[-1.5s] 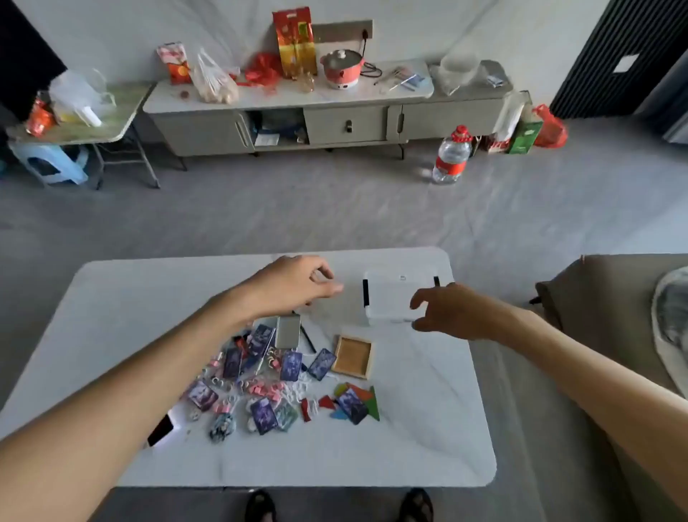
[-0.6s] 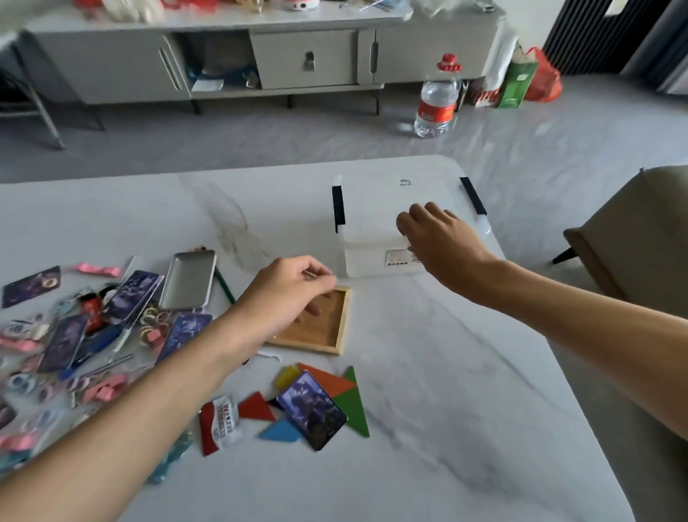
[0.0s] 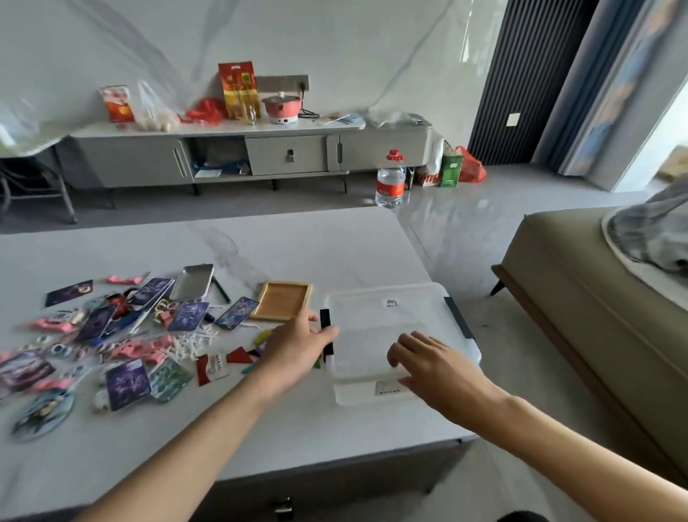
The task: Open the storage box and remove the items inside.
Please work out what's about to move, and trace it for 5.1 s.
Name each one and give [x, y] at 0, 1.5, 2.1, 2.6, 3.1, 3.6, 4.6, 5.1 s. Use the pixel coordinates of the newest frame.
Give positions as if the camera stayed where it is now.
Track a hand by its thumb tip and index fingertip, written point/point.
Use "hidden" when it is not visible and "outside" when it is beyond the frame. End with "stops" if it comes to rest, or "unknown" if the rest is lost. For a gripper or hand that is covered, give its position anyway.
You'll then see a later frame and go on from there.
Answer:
clear plastic storage box: [396, 351] [397, 358] [397, 362] [397, 362] [397, 362] [397, 362] [393, 350] [331, 372]
clear plastic box lid: [396, 328] [391, 337] [385, 338] [390, 337] [390, 321] [372, 287] [365, 254] [365, 254]
left hand: [336, 327]/[322, 322] [325, 332]/[313, 339] [305, 334]/[305, 332] [328, 334]/[315, 352] [333, 328]/[320, 346] [297, 284]/[302, 274] [331, 306]/[322, 317] [241, 343]/[233, 357]
right hand: [398, 385]/[396, 368] [457, 309]/[451, 329] [430, 324]/[445, 299] [467, 322]/[472, 334] [456, 296]/[447, 302] [440, 278]/[435, 261] [398, 261]/[402, 260] [414, 325]/[405, 298]

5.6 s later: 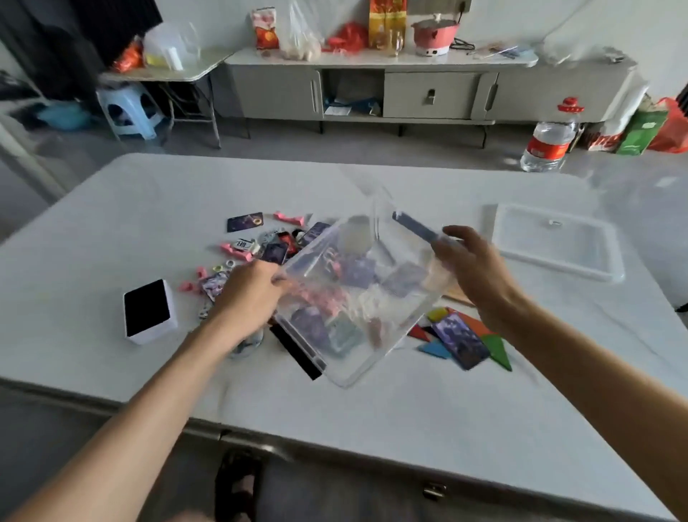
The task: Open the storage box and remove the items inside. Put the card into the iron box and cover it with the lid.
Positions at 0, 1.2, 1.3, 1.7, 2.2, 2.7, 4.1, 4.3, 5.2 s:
clear plastic storage box: [360, 293] [57, 277] [67, 278] [92, 275] [65, 272] stops
white metal tin base: [149, 310] [149, 310] [150, 307] [167, 264] [171, 272] [171, 267] [193, 262] [199, 263] [201, 260]
pinkish character card: [215, 285] [215, 285] [215, 285] hidden hidden hidden [271, 246] [252, 215] [196, 253]
dark purple character card: [273, 255] [273, 255] [273, 255] [273, 255] [273, 255] [273, 255] [269, 257] [243, 225] [199, 261]
left hand: [288, 279]/[288, 291] outside outside [10, 292]/[16, 299] [155, 267]/[158, 272] [148, 276]/[149, 263] [162, 249]/[174, 255] [167, 251]/[182, 259] [178, 255]/[187, 260]
right hand: [426, 236]/[428, 228] [145, 332]/[144, 314] [147, 327]/[147, 316] [168, 293]/[163, 285] [169, 302]/[170, 292] [198, 294]/[222, 270] [267, 245]/[276, 247] [246, 218]/[244, 224] [199, 242]/[202, 243]

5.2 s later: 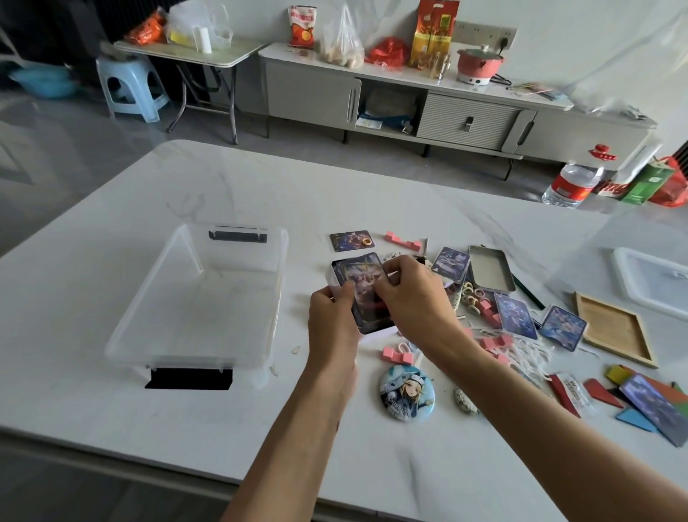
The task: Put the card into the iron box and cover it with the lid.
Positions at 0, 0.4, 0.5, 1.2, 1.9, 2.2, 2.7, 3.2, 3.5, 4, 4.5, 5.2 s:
white metal tin base: [364, 295] [341, 294] [335, 295] [337, 294] [378, 299] [379, 299] [387, 301] [386, 301] [385, 300] [402, 308] [463, 345] [472, 344]
pinkish character card: [363, 286] [337, 289] [331, 289] [332, 287] [375, 294] [377, 294] [385, 295] [385, 294] [385, 295] [403, 303] hidden hidden
dark character card with gold accents: [351, 240] [351, 240] [351, 240] [348, 239] [451, 237] [445, 255] [439, 256] [421, 255] [419, 255] [475, 260] [498, 312] [498, 313]
purple and white character card: [450, 264] [450, 264] [450, 264] [450, 264] [450, 264] [450, 264] [450, 264] [435, 271] [434, 271] [457, 285] [488, 340] [487, 343]
left hand: [347, 288]/[356, 295] [319, 292]/[330, 306] [314, 294]/[325, 302] [319, 286]/[327, 290] [360, 291]/[366, 298] [363, 291]/[371, 294] [368, 290]/[375, 297] [369, 290]/[373, 296] [369, 290]/[374, 294] [391, 292]/[394, 297] [452, 317]/[461, 320] [460, 322]/[468, 325]
right hand: [382, 275]/[379, 276] [364, 240]/[361, 244] [363, 230]/[357, 224] [351, 245]/[362, 238] [454, 240]/[460, 244] [447, 255]/[469, 263] [444, 258]/[468, 256] [420, 260]/[446, 261] [416, 267]/[441, 262] [482, 277]/[477, 269] [508, 322]/[502, 306] [513, 317]/[511, 297]

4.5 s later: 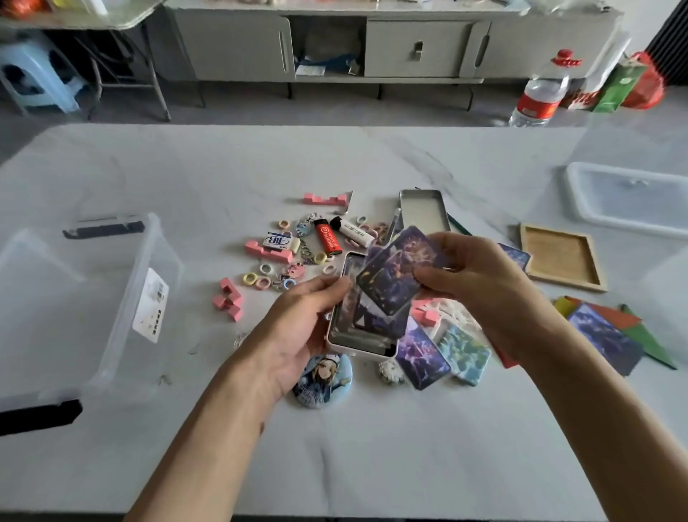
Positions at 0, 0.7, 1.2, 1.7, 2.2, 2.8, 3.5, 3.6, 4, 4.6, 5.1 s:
white metal tin base: [363, 314] [375, 311] [385, 306] [387, 307] [378, 301] [376, 299] [372, 295] [372, 296] [367, 295] [364, 291] [384, 294]
dark character card with gold accents: [402, 268] [404, 269] [386, 299] [383, 299] [376, 295] [374, 292] [369, 287] [370, 288] [364, 288] [361, 284] hidden
blue-violet character card: [442, 261] [442, 261] [442, 261] [442, 261] [442, 261] [442, 261] [442, 261] [442, 261] [435, 259] [432, 241] [378, 284]
blue character card: [514, 257] [514, 257] [514, 257] [514, 257] [514, 257] [500, 265] [459, 259] [459, 261] [460, 256] [466, 228] [411, 259]
left hand: [350, 283]/[363, 285] [362, 287]/[372, 289] [371, 290]/[378, 288] [370, 295]/[378, 290] [366, 288]/[370, 289] [368, 288]/[368, 290] [365, 285]/[364, 283] [364, 286]/[363, 282] [359, 285]/[359, 280] [353, 280]/[354, 277] [372, 281]/[373, 275]
right hand: [416, 277]/[407, 259] [423, 270]/[418, 247] [399, 274]/[401, 258] [396, 271]/[399, 258] [395, 281]/[400, 263] [503, 291]/[494, 254] [475, 253]/[466, 253] [453, 261]/[461, 259] [444, 275]/[479, 240] [457, 249]/[455, 238] [406, 279]/[413, 255]

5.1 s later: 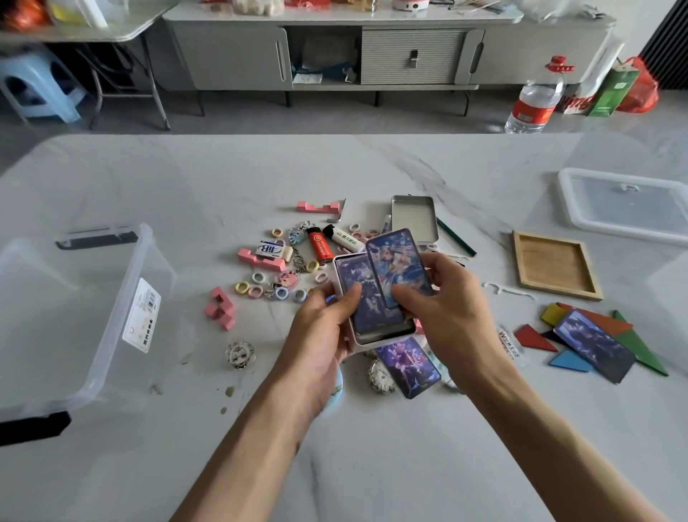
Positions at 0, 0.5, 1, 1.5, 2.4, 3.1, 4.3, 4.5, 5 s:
white metal tin base: [373, 302] [368, 300] [372, 303] [395, 310] [335, 290] [325, 286] [399, 308] [400, 308] [401, 315]
blue character card: [399, 267] [367, 286] [368, 293] [402, 310] [343, 292] [318, 285] hidden hidden hidden
dark blue character card: [595, 346] [595, 346] [595, 346] [595, 346] [429, 372] [425, 307] [407, 309] [408, 310] [407, 318]
bright purple character card: [409, 366] [409, 366] [409, 366] [409, 366] [399, 353] [435, 279] hidden hidden hidden
left hand: [360, 290]/[362, 283] [360, 293]/[357, 283] [365, 297]/[363, 288] [389, 301]/[385, 293] [331, 281]/[331, 278] [318, 280]/[318, 280] [391, 296]/[389, 288] [391, 297]/[389, 289] [394, 302]/[391, 295]
right hand: [394, 287]/[400, 263] [362, 301]/[384, 262] [360, 311]/[372, 251] [554, 322]/[565, 293] [413, 356]/[428, 321] [441, 292]/[437, 287] [399, 301]/[428, 294] [396, 307]/[410, 261] [395, 312]/[393, 264]

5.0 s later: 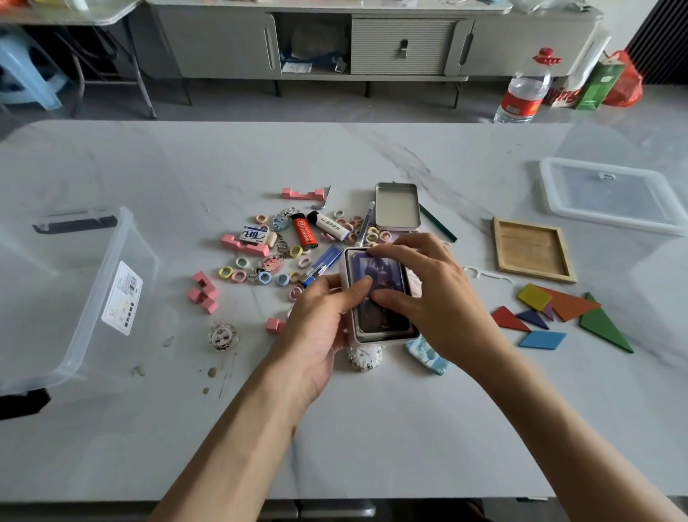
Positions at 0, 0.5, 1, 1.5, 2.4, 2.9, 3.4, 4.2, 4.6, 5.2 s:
white metal tin base: [380, 295] [375, 298] [306, 272] [305, 267] [334, 275] [347, 275] [366, 276] [314, 304] [222, 324] outside
illustrated metal tin lid: [397, 206] [397, 206] [391, 200] [387, 192] [422, 233] [387, 254] [369, 265] [314, 297] [222, 311] outside
dark blue character card: [380, 293] [371, 294] [292, 263] [284, 259] [331, 265] [343, 265] hidden hidden hidden hidden
left hand: [372, 282]/[370, 276] [365, 283]/[365, 282] [299, 260]/[299, 268] [293, 255]/[290, 260] [324, 264]/[329, 262] [338, 256]/[351, 257] [347, 252]/[375, 255] [289, 243]/[289, 285] [175, 253]/[207, 297] outside
right hand: [373, 292]/[371, 245] [366, 293]/[363, 251] [381, 219]/[406, 205] [389, 201]/[396, 207] [456, 232]/[401, 235] [367, 268]/[404, 231] [341, 281]/[386, 246] [339, 301]/[335, 301] [225, 322]/[219, 368] outside/[2, 280]

